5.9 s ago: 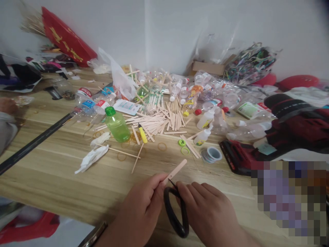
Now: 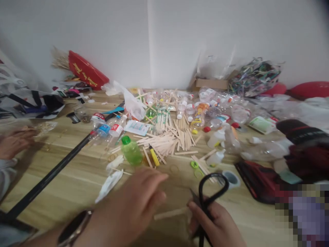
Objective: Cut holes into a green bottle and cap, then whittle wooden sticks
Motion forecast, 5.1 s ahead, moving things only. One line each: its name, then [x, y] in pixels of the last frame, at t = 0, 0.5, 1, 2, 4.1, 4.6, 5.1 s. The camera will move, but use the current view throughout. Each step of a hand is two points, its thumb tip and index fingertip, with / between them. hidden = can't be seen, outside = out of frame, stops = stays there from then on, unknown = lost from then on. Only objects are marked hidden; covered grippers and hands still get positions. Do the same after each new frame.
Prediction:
black scissors: [205, 202] [229, 210] [200, 229] [205, 210] [193, 191] stops
flat wooden stick with a hole: [171, 213] [190, 198] [192, 182] [195, 188] [175, 178] stops
left hand: [158, 186]/[166, 177] [187, 208]/[192, 214] [188, 194]/[192, 196] [183, 201]/[188, 194] [164, 186]/[168, 189] unknown
right hand: [192, 201]/[193, 228] [213, 202]/[211, 214] [214, 210]/[199, 201] [194, 202]/[198, 224] [159, 109]/[159, 105] [148, 103]/[150, 105] [190, 90]/[190, 99]

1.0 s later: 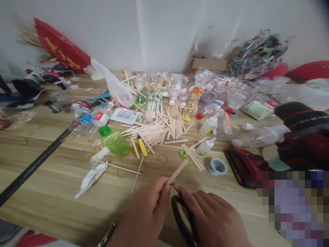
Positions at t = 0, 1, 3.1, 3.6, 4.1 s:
black scissors: [184, 211] [191, 194] [181, 177] stops
flat wooden stick with a hole: [176, 174] [176, 181] [162, 167] stops
left hand: [170, 186]/[176, 186] [162, 196]/[170, 186] [151, 174]/[156, 177] unknown
right hand: [194, 204]/[181, 192] [175, 194]/[178, 214] [145, 94]/[145, 88] [135, 87]/[138, 89] [173, 61]/[174, 76]

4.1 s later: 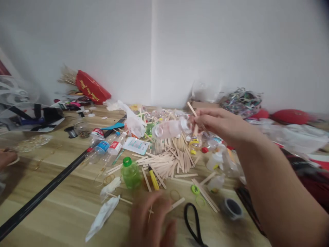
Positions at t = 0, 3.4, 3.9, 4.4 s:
small whitish bottle with stick propeller: [171, 129] outside outside [183, 246]
left hand: [157, 214]/[161, 201] outside/[198, 227] [177, 244]/[175, 213] [183, 243]/[180, 211]
right hand: [191, 120]/[191, 127] outside unknown

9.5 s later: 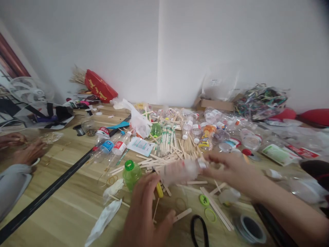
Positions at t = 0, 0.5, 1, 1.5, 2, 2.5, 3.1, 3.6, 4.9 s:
black scissors: [200, 234] [200, 234] [200, 234] [200, 234] outside outside outside outside outside
flat wooden stick with a hole: [181, 215] [181, 215] [181, 215] [181, 215] [185, 216] [199, 231] [205, 231] [210, 234] [206, 233]
small whitish bottle with stick propeller: [179, 172] [155, 111] [159, 115] stops
right hand: [199, 167]/[203, 169] [158, 110]/[160, 112] [164, 126]/[166, 126] outside outside outside outside outside outside

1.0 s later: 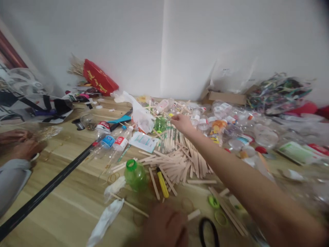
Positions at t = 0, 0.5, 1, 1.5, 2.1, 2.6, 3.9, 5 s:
black scissors: [209, 234] [209, 234] outside outside outside outside outside outside
flat wooden stick with a hole: [192, 215] [192, 215] [195, 220] [214, 243] [223, 244] outside outside outside
right hand: [169, 119]/[171, 120] outside outside outside outside outside outside outside

